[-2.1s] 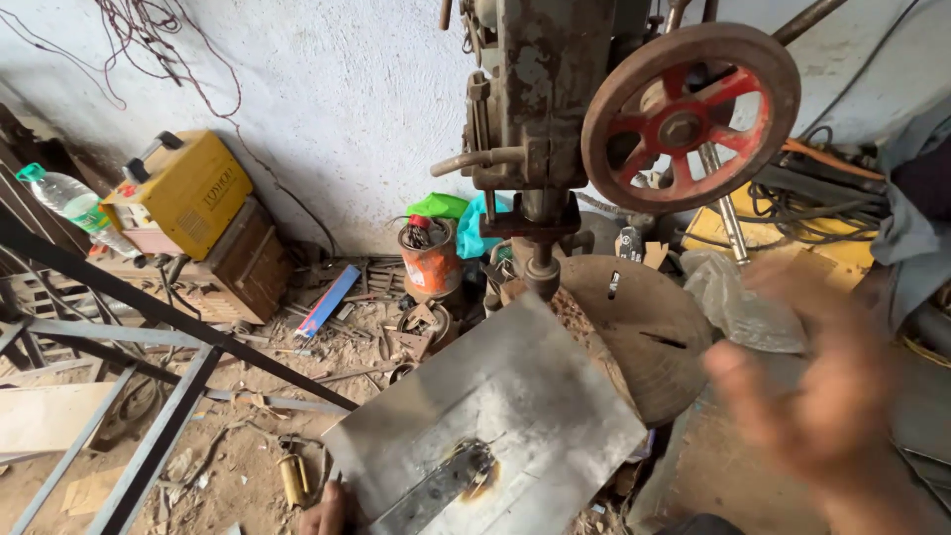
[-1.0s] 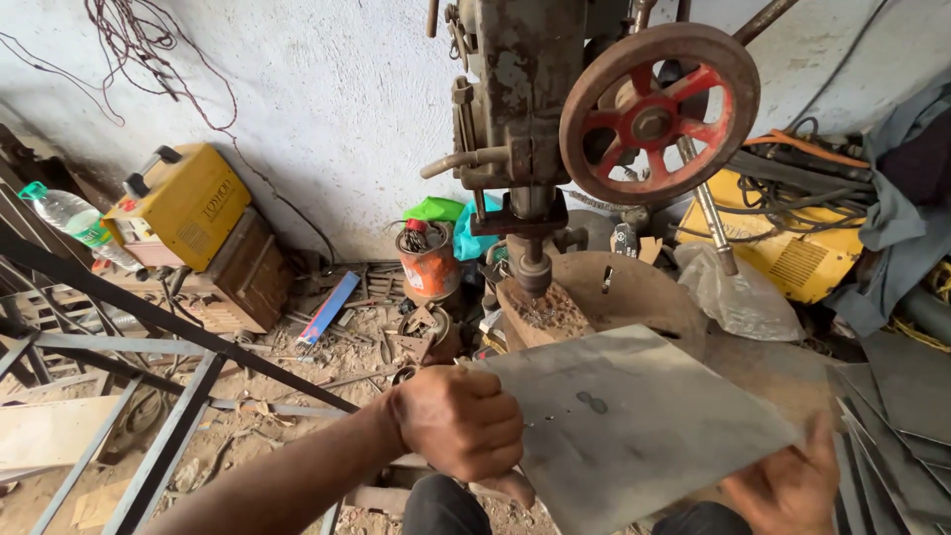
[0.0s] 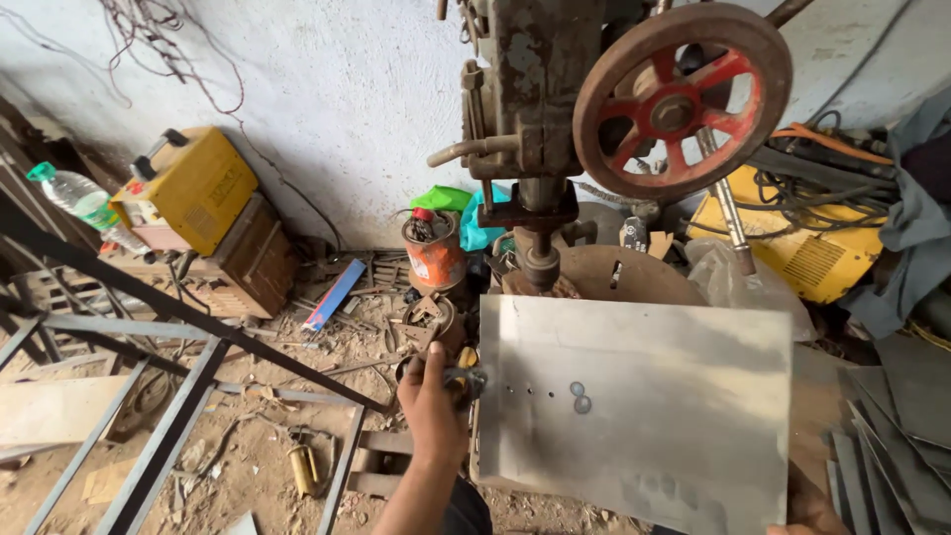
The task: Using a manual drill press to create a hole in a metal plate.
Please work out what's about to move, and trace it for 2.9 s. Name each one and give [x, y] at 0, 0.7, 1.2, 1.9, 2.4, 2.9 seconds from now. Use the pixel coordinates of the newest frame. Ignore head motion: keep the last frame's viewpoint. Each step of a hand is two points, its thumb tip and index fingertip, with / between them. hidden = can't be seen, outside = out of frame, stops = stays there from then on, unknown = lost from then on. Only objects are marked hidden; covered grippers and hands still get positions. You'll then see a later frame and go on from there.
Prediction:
metal plate with welded bracket: [632, 409] [593, 443] [589, 432] [614, 422] [617, 372] [601, 383]
left hand: [434, 348]/[450, 350] [418, 373]/[441, 377] [440, 337]/[452, 346] [421, 334]/[447, 335] [403, 329]/[441, 322] [433, 354]/[447, 338]

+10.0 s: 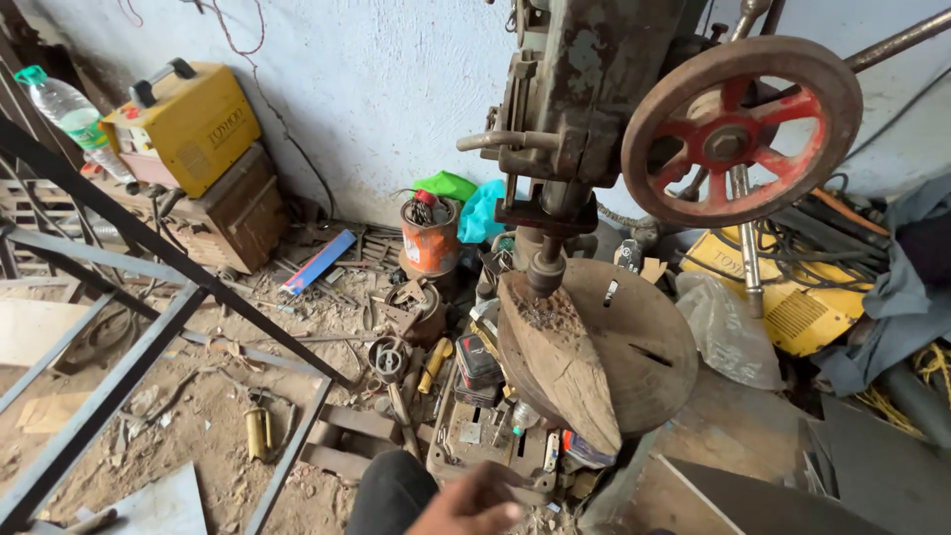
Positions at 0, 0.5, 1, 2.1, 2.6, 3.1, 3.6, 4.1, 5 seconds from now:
metal plate with welded bracket: hidden hidden [529, 490] [637, 465] [625, 454] [614, 446] [598, 401] [591, 351] [595, 328]

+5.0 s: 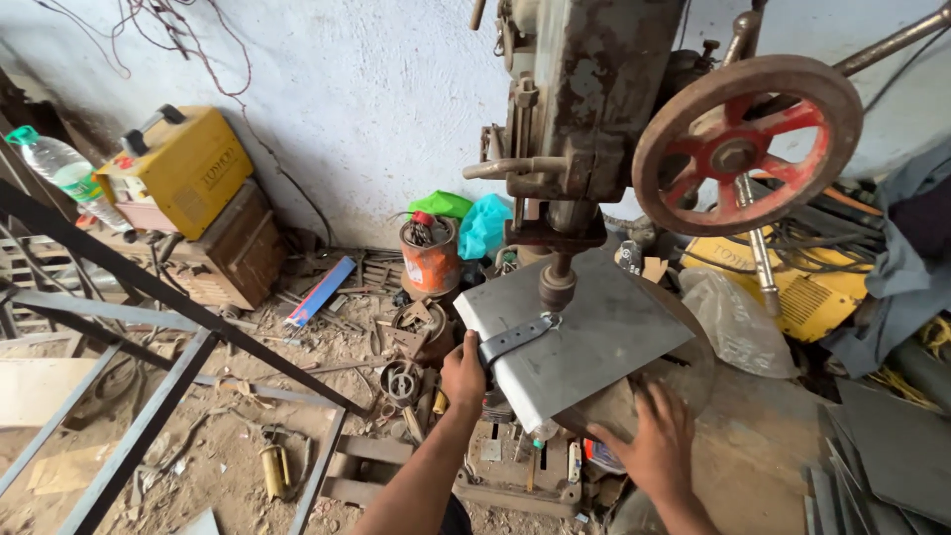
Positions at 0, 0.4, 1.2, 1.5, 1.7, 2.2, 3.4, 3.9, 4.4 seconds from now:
tapered wooden block: [602, 404] [608, 393] [616, 393] [613, 388] [616, 387] [620, 388] [622, 399] stops
right hand: [592, 426]/[639, 386] [597, 406]/[644, 365] [596, 402]/[639, 377] [595, 400]/[635, 371] [594, 398]/[634, 371] [597, 397]/[637, 369] [607, 405]/[645, 375] outside/[914, 153] unknown

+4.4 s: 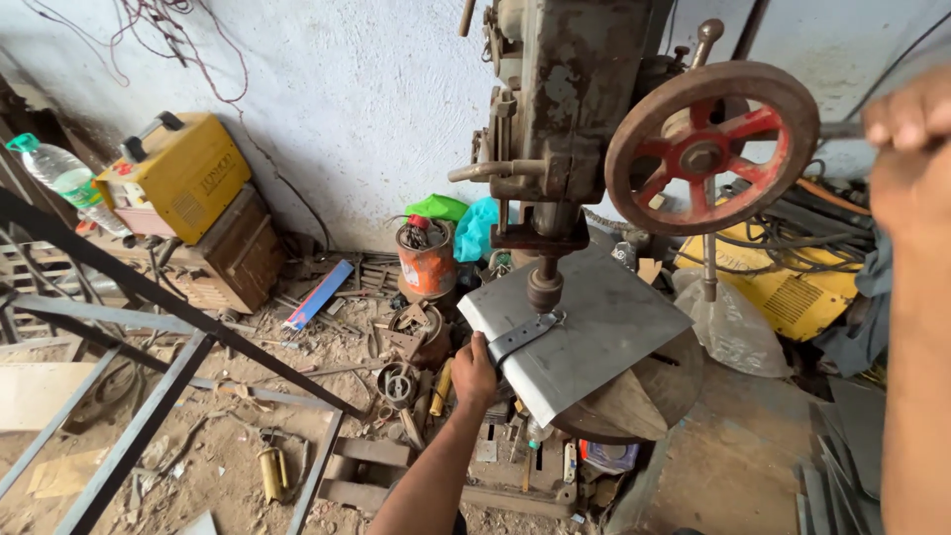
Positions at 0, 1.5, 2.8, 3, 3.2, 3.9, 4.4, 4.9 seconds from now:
drill press feed lever: hidden hidden hidden [807, 121] [831, 125] [817, 217] [732, 253] [725, 255]
red spoked handwheel: [709, 153] [698, 147] [703, 150] [689, 150] [701, 152] stops

